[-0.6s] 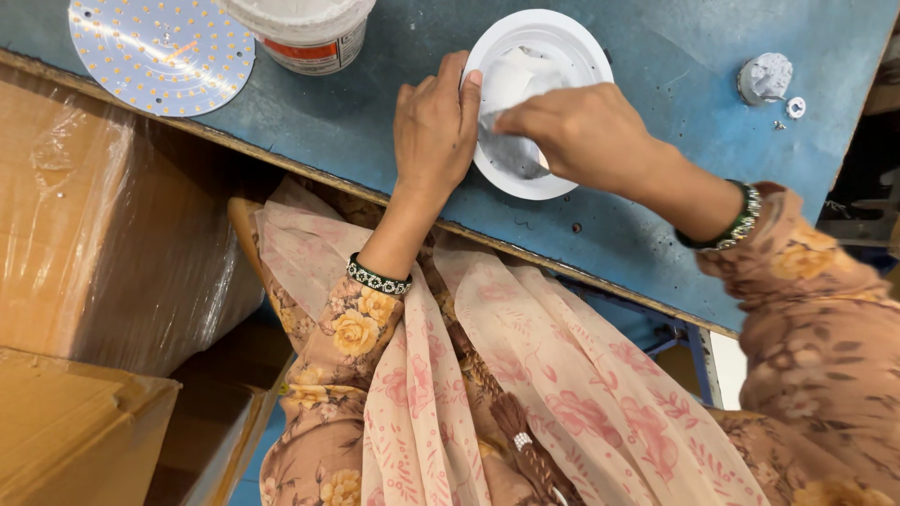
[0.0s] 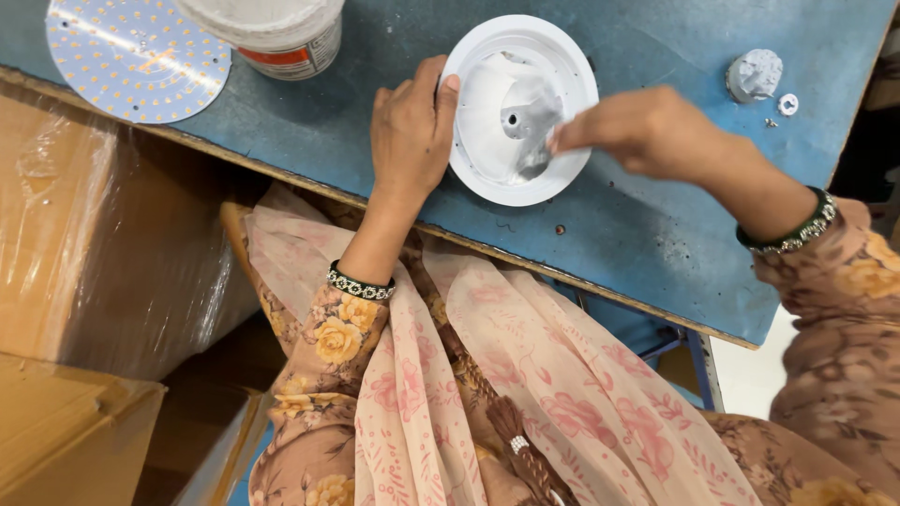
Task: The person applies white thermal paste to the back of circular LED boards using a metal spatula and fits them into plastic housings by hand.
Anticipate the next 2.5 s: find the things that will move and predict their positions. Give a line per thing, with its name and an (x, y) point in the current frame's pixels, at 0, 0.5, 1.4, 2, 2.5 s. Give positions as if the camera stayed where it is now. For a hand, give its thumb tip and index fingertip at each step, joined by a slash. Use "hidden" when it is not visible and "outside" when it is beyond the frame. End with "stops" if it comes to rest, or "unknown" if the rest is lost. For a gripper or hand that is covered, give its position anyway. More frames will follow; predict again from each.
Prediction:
metal spatula: (539, 152) (543, 107) (498, 71) (528, 129) (540, 72)
round white plastic housing: (516, 111) (515, 112) (512, 107) (513, 107) (500, 87)
left hand: (454, 78)/(452, 65) (462, 89)/(450, 65) (457, 86)/(446, 62) (458, 87)/(446, 63) (448, 87)/(425, 55)
right hand: (597, 140)/(556, 142) (587, 110)/(556, 108) (533, 82)/(514, 80) (561, 149)/(535, 137) (558, 78)/(548, 62)

